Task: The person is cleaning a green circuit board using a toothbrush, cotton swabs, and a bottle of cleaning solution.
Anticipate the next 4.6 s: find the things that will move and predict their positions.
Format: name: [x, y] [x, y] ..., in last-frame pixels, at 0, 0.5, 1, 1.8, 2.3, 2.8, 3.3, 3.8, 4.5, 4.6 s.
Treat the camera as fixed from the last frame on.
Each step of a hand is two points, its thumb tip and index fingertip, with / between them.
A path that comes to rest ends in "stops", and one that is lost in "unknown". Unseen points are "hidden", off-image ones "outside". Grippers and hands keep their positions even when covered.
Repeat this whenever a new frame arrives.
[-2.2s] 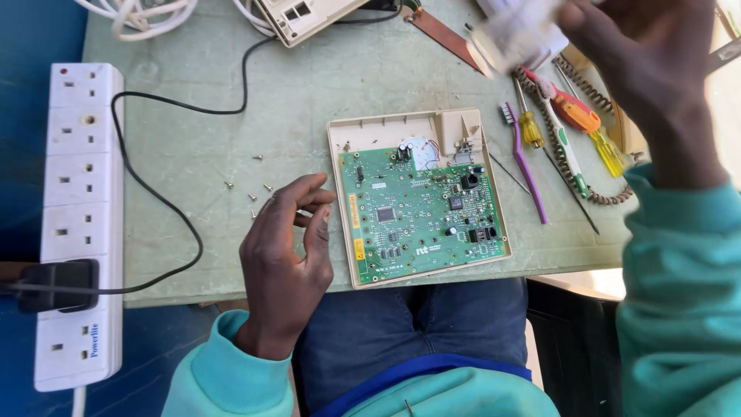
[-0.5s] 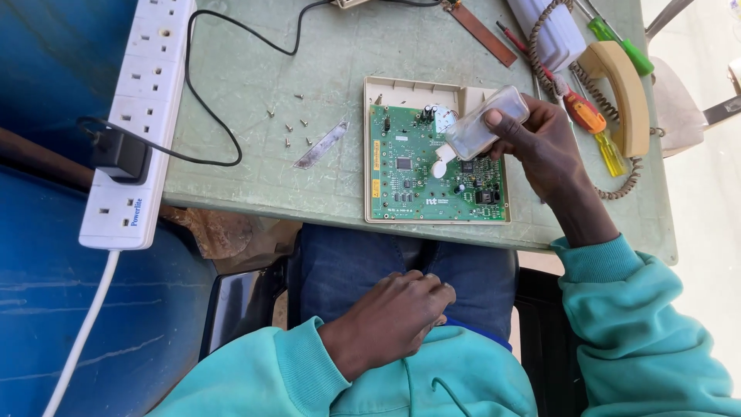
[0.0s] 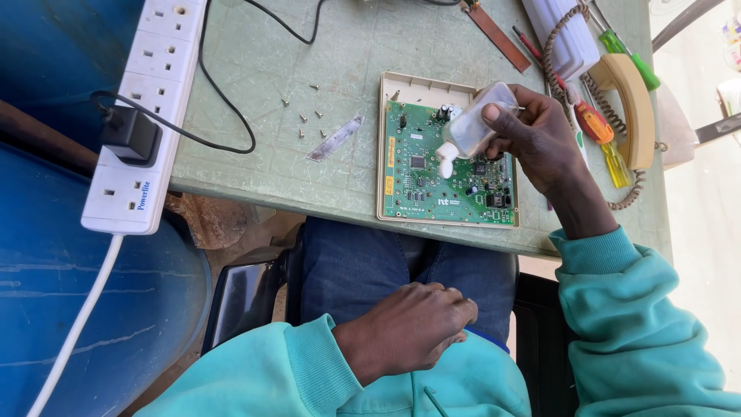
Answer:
small clear bottle with white flip cap: [478, 123] [490, 131] [485, 129] [516, 160] [546, 125] [465, 28] [468, 34] [467, 47] stops
white and green toothbrush: [577, 130] [577, 130] [577, 130] [577, 130] [577, 130] [581, 131] [629, 126] [473, 209] [467, 187] [470, 177]
left hand: [463, 340]/[463, 327] [462, 336]/[462, 326] [460, 333]/[461, 323] [498, 226]/[468, 162] [540, 149]/[514, 105] [466, 48]/[451, 12] [454, 68]/[447, 15] [407, 229]/[392, 159] [408, 215]/[387, 166] [403, 214]/[385, 169]
right hand: [486, 114]/[480, 110] [497, 133]/[492, 97] [492, 130]/[491, 94] [545, 160]/[508, 149] [539, 162]/[498, 157] [597, 157]/[608, 144] [648, 168]/[643, 161] [494, 265]/[488, 213] [480, 237]/[468, 197] [487, 223]/[475, 187]

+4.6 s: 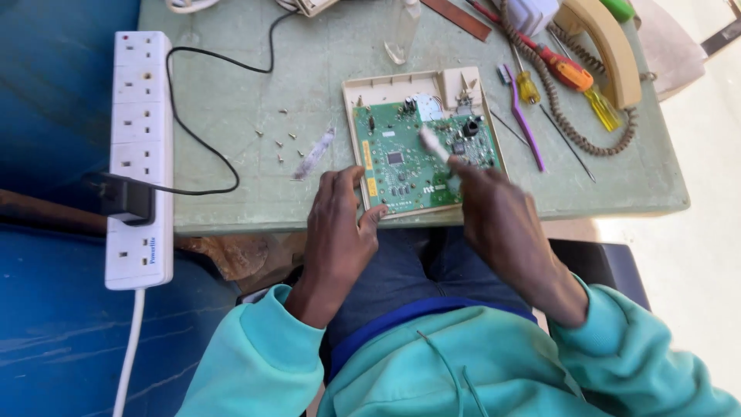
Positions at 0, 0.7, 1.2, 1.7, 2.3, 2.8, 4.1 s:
white and green toothbrush: [447, 159] [426, 135] [441, 168] [434, 187] [411, 190] [409, 199] [457, 218]
left hand: [387, 210]/[361, 172] [377, 204]/[360, 173] [375, 204]/[359, 172] [375, 209]/[364, 175] [376, 209]/[357, 166] [369, 198]/[349, 159] [384, 213]/[365, 175]
right hand: [470, 201]/[451, 169] [447, 176]/[428, 151] [461, 221]/[441, 189] [468, 235]/[439, 198] [450, 223]/[415, 184] [459, 208]/[420, 182] [490, 205]/[460, 208]

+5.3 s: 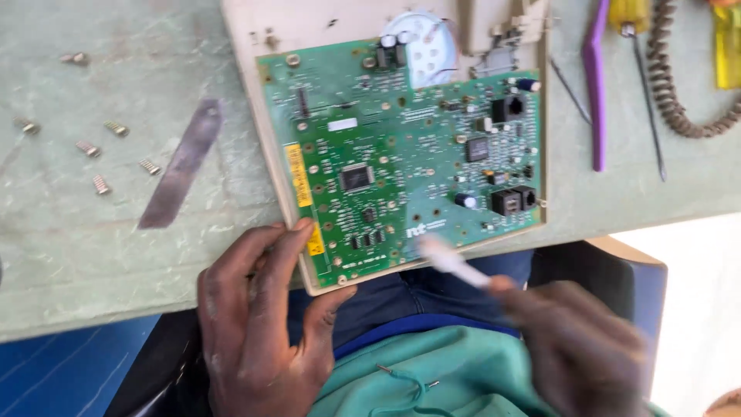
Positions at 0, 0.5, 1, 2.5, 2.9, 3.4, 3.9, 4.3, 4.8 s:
white and green toothbrush: [477, 278] [422, 285] [671, 259] [682, 253] [544, 208] [509, 242] [633, 168] [586, 166] [559, 179]
beige telephone base with green circuit board: [399, 133] [394, 123] [383, 122] [393, 116] [403, 116] [406, 112] [413, 100] [478, 94] [511, 102]
left hand: [348, 279]/[304, 227] [352, 274]/[305, 222] [348, 272]/[301, 227] [362, 271]/[306, 228] [368, 275]/[318, 226] [368, 274]/[317, 225] [479, 268]/[458, 227] [562, 211]/[564, 194] [555, 189]/[545, 180]
right hand: [534, 301]/[508, 275] [482, 311]/[454, 286] [684, 303]/[684, 268] [609, 267]/[640, 246] [552, 211]/[533, 187] [532, 221]/[536, 204] [563, 184]/[552, 166] [560, 216]/[554, 175] [565, 203]/[558, 170]

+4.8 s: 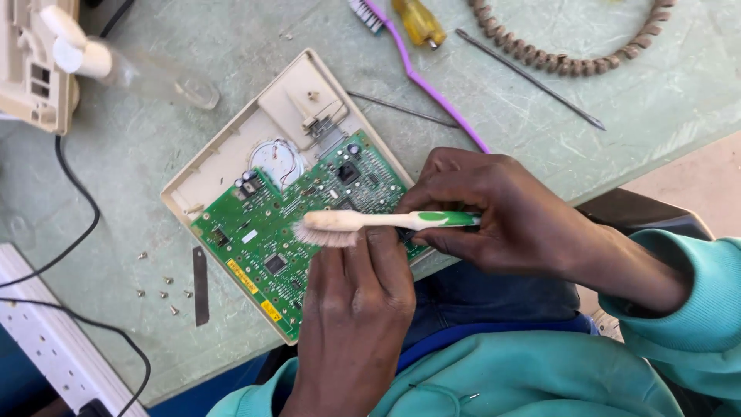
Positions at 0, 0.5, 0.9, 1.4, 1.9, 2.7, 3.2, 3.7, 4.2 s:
beige telephone base with green circuit board: [301, 200] [308, 196] [309, 198] [307, 195] [313, 185] [310, 194] [310, 198] [313, 197] [307, 211]
left hand: [382, 235]/[382, 227] [379, 239]/[374, 226] [391, 235]/[387, 255] [395, 239]/[381, 243] [368, 259]/[351, 246] [397, 240]/[398, 236] [398, 247]/[393, 248] [394, 249]/[385, 234] [362, 242]/[335, 223]
right hand: [412, 237]/[392, 214] [420, 235]/[396, 222] [439, 235]/[398, 224] [435, 232]/[397, 224] [437, 231]/[401, 225] [436, 235]/[400, 225] [439, 234]/[399, 228] [438, 228]/[401, 228] [442, 229]/[399, 228]

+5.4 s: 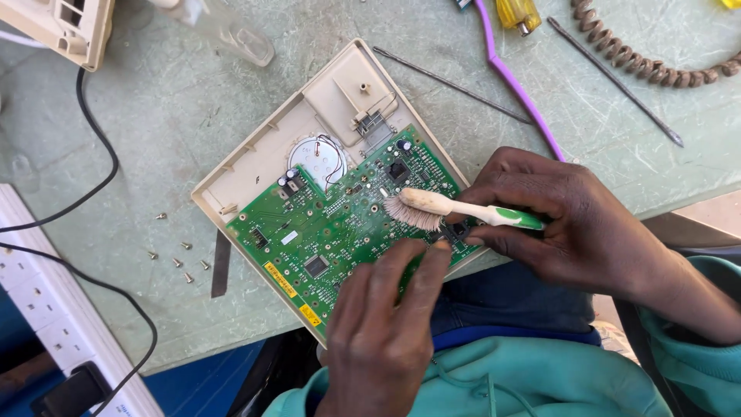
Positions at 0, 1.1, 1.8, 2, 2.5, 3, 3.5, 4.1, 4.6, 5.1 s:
white and green toothbrush: [475, 211] [525, 195] [521, 139] stops
beige telephone base with green circuit board: [345, 197] [325, 196] [328, 207] [322, 210] [316, 213] [316, 220] [320, 217] [321, 216] [315, 220] [322, 214]
left hand: [433, 272]/[441, 247] [443, 263]/[424, 232] [452, 268]/[413, 235] [452, 266]/[413, 234] [418, 270]/[412, 236] [405, 266]/[398, 248] [399, 264]/[402, 243] [427, 271]/[407, 237] [406, 266]/[402, 243] [411, 265]/[403, 237]
right hand: [470, 240]/[452, 214] [485, 243]/[470, 198] [450, 267]/[442, 221] [435, 262]/[427, 238] [425, 264]/[431, 239] [417, 261]/[432, 239] [430, 260]/[435, 248] [434, 277]/[420, 249] [403, 272]/[417, 248] [431, 276]/[420, 244]

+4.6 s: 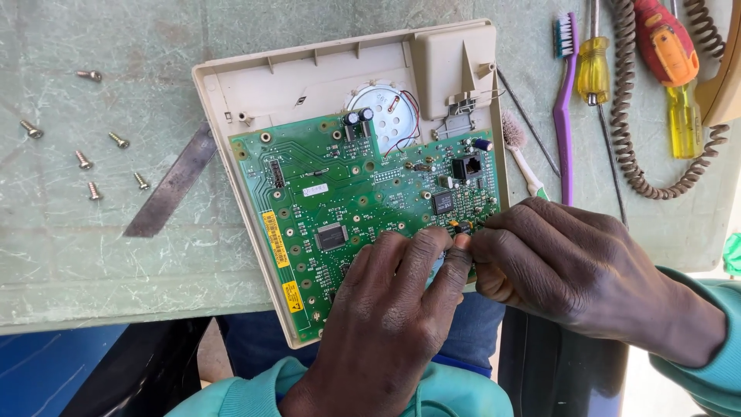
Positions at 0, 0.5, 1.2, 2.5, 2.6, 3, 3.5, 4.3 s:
purple toothbrush: [563, 114] [563, 114] [563, 114] [586, 88] [571, 102] [608, 171] [376, 310] [406, 290]
beige telephone base with green circuit board: [359, 180] [365, 177] [361, 175] [385, 159] [390, 166] [383, 170] [371, 157] [372, 141]
left hand: [454, 264]/[464, 239] [456, 264]/[469, 233] [456, 274]/[467, 233] [455, 288]/[476, 229] [465, 303]/[469, 232] [350, 314]/[232, 195] [349, 299]/[228, 194] [350, 286]/[262, 197]
right hand: [473, 268]/[482, 248] [496, 280]/[498, 245] [479, 261]/[489, 244] [589, 150]/[593, 149] [609, 153]/[608, 154] [641, 223]/[624, 194] [446, 339]/[421, 312] [461, 335]/[433, 316]

